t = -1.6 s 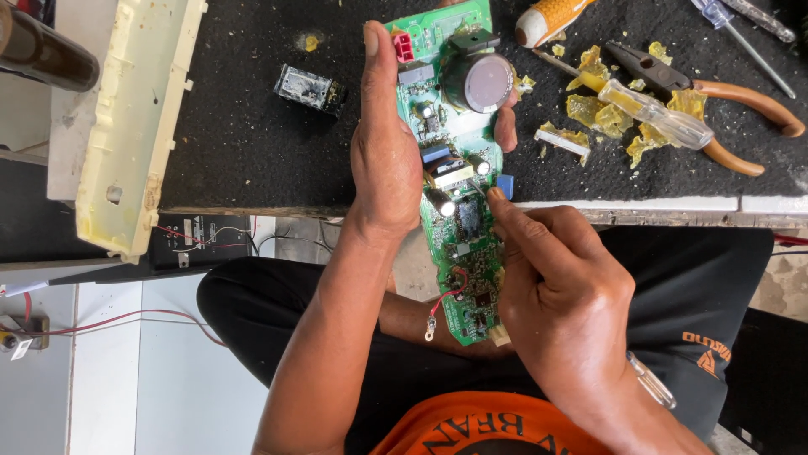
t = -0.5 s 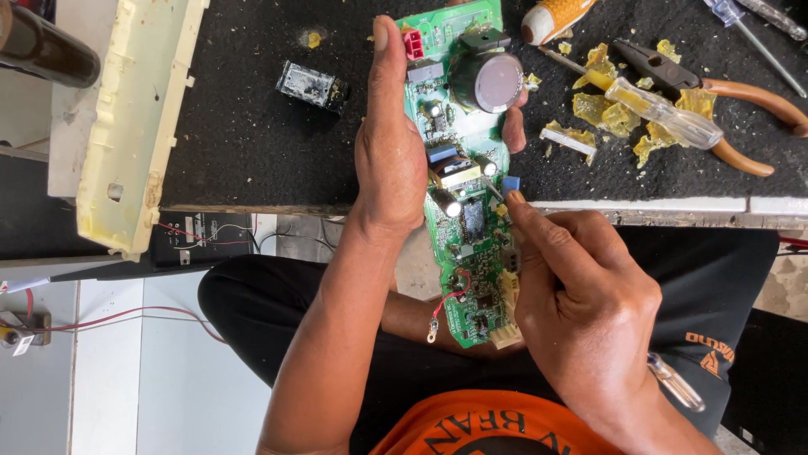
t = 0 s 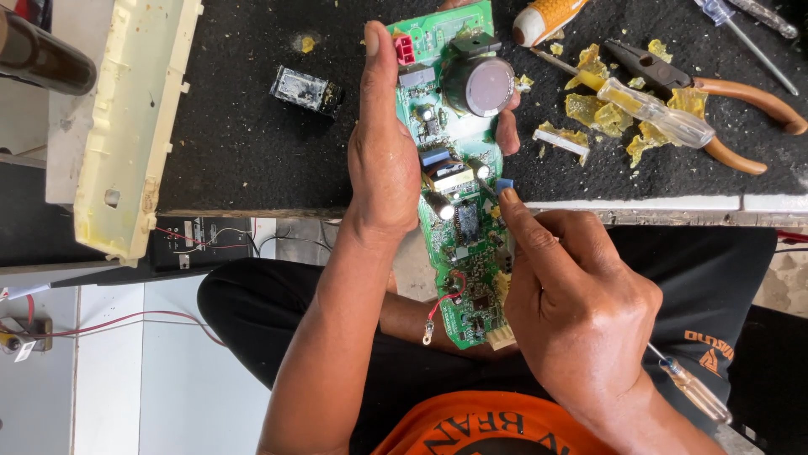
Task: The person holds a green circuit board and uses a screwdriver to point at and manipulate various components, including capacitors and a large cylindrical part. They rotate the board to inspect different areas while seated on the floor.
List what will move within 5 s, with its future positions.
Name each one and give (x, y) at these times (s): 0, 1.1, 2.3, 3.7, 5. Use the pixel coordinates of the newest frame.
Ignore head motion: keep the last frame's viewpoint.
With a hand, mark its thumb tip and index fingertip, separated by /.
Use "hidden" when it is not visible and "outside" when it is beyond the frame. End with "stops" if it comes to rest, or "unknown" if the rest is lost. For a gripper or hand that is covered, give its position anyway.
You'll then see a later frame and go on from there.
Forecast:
long screwdriver with clear handle: (667, 364) (665, 351) (662, 366) (654, 367) (653, 376)
left hand: (372, 56)/(379, 30) (385, 69)/(377, 26) (404, 89)/(380, 35) (382, 65)/(381, 29) (401, 89)/(388, 38)
right hand: (541, 227)/(508, 197) (537, 230)/(496, 195) (528, 226)/(501, 190) (520, 243)/(474, 188) (531, 254)/(481, 191)

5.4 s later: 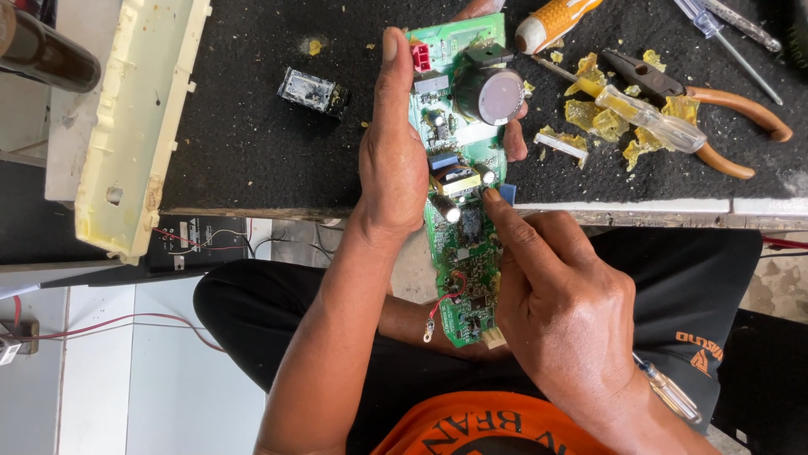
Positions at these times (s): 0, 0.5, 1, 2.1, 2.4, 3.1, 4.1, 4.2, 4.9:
long screwdriver with clear handle: (644, 367) (645, 367) (645, 365) (630, 347) (654, 362) (595, 255) hidden hidden (697, 296)
left hand: (405, 92)/(393, 42) (416, 100)/(395, 47) (398, 86)/(394, 39) (411, 94)/(400, 43) (399, 72)/(401, 37) (402, 52)/(466, 20) (402, 68)/(392, 30) (398, 58)/(392, 26) (394, 70)/(382, 33)
right hand: (524, 243)/(491, 199) (530, 242)/(490, 191) (539, 260)/(479, 192) (530, 238)/(482, 195) (540, 234)/(531, 202) (593, 266)/(593, 252) unknown

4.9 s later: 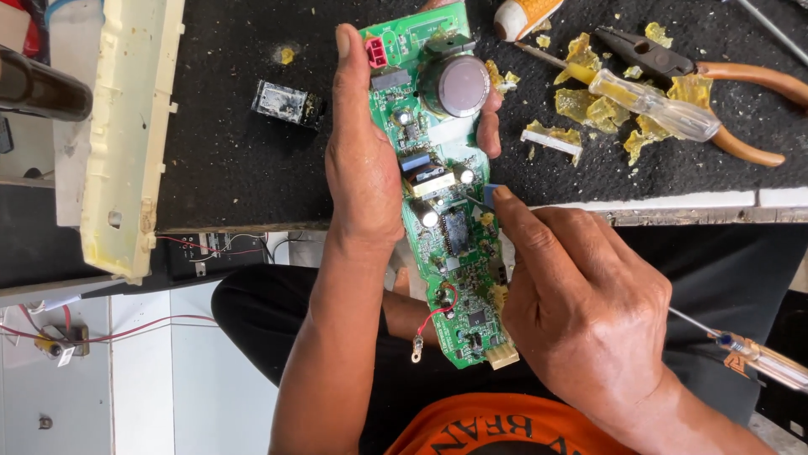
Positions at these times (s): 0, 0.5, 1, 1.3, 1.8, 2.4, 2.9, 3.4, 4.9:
green circuit board: (436, 183) (436, 184) (436, 185) (432, 189) (424, 273) (432, 279) (444, 311) (462, 326) (475, 301)
long screwdriver with clear handle: (688, 320) (690, 319) (688, 325) (703, 325) (539, 316) (538, 352) (566, 405) (587, 402) outside
left hand: (353, 76)/(345, 34) (351, 67)/(347, 34) (352, 75)/(343, 36) (343, 56)/(370, 20) (224, 88)/outside (266, 153)/(284, 71) (259, 89)/(347, 84) (268, 151)/(409, 47) (314, 187)/(328, 99)
right hand: (545, 236)/(496, 196) (547, 250)/(492, 205) (549, 251)/(495, 201) (555, 248)/(504, 221) (561, 346)/(546, 327) (568, 381)/(553, 356) (591, 435)/(566, 400) (627, 415)/(608, 407) (645, 426)/(603, 381)

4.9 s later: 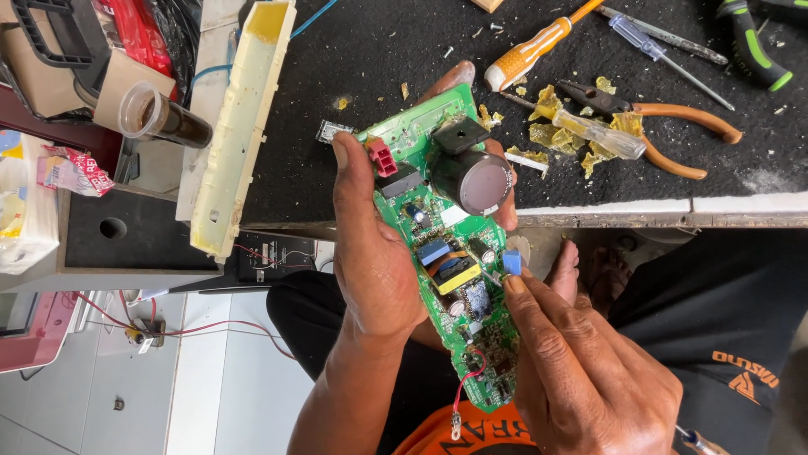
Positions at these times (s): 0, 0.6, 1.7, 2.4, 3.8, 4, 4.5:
green circuit board: (452, 258) (457, 263) (460, 266) (465, 270) (467, 278) stops
long screwdriver with clear handle: (687, 436) (691, 437) (710, 439) (711, 437) outside (753, 449) (756, 451)
left hand: (345, 162)/(363, 122) (359, 187)/(342, 141) (391, 204)/(349, 159) (399, 212)/(356, 167) (385, 202)/(365, 156) (381, 198)/(368, 152) (394, 209)/(362, 160)
right hand: (536, 313)/(512, 284) (541, 306)/(518, 285) (558, 330)/(518, 290) (552, 315)/(521, 286) (575, 335)/(522, 298) (576, 329)/(522, 299) (593, 343)/(523, 302)

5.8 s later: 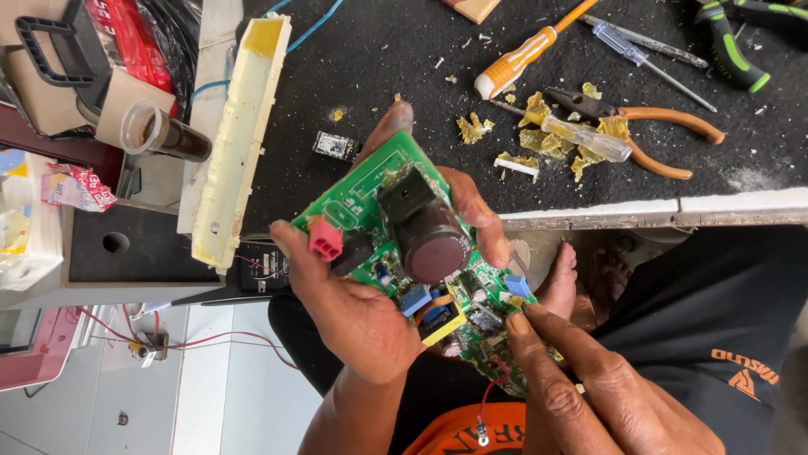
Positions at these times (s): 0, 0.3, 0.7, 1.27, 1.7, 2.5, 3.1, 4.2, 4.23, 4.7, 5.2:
long screwdriver with clear handle: (497, 317) (493, 314) (493, 315) (493, 306) (493, 301) (491, 308) (489, 303) (491, 309) (491, 309) (492, 308) (498, 313)
left hand: (341, 265)/(287, 235) (339, 277)/(278, 241) (341, 278)/(278, 242) (275, 241)/(397, 114) (271, 242)/(374, 122) (271, 250)/(380, 123) (272, 241)/(378, 120) (277, 234)/(382, 114) (277, 235)/(382, 114) (279, 230)/(385, 116) (295, 183)/(406, 106)
right hand: (563, 333)/(512, 310) (575, 337)/(508, 308) (565, 326)/(506, 305) (586, 339)/(506, 296) (543, 314)/(504, 302) (538, 323)/(504, 311) (562, 324)/(509, 291) (538, 313)/(509, 305) (536, 308)/(508, 302) (545, 324)/(506, 311) (538, 365)/(509, 317)

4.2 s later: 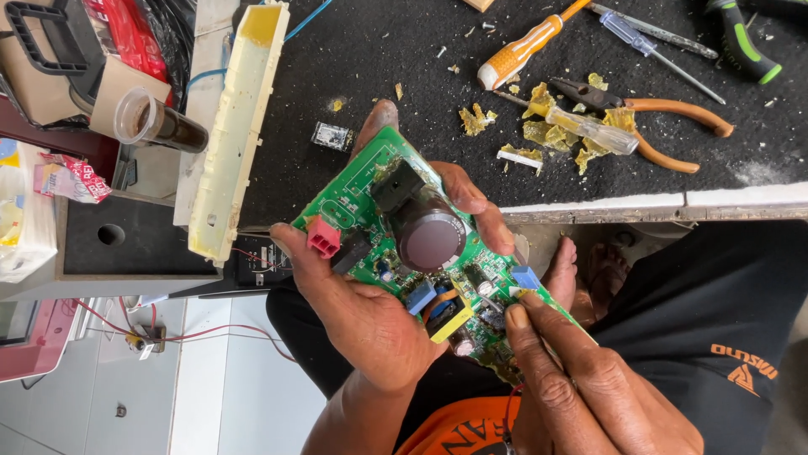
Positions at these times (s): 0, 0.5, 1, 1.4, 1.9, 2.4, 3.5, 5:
green circuit board: (444, 277) (443, 274) (431, 280) (426, 290) (435, 311) (441, 333) (457, 344) (443, 310)
long screwdriver with clear handle: (495, 307) (495, 306) (501, 311) (498, 296) (491, 318) (491, 343) (526, 359) (641, 412)
left hand: (275, 231)/(384, 106) (278, 225)/(388, 108) (294, 177)/(409, 97) (324, 156)/(420, 83) (367, 176)/(451, 132) (384, 206)/(469, 174) (409, 217)/(501, 191) (401, 243)/(369, 211)
right hand: (541, 306)/(513, 300) (550, 323)/(510, 309) (542, 364)/(513, 315) (579, 344)/(504, 293) (553, 346)/(496, 308) (535, 383)/(498, 336) (572, 401)/(538, 354) (525, 342)/(483, 325)

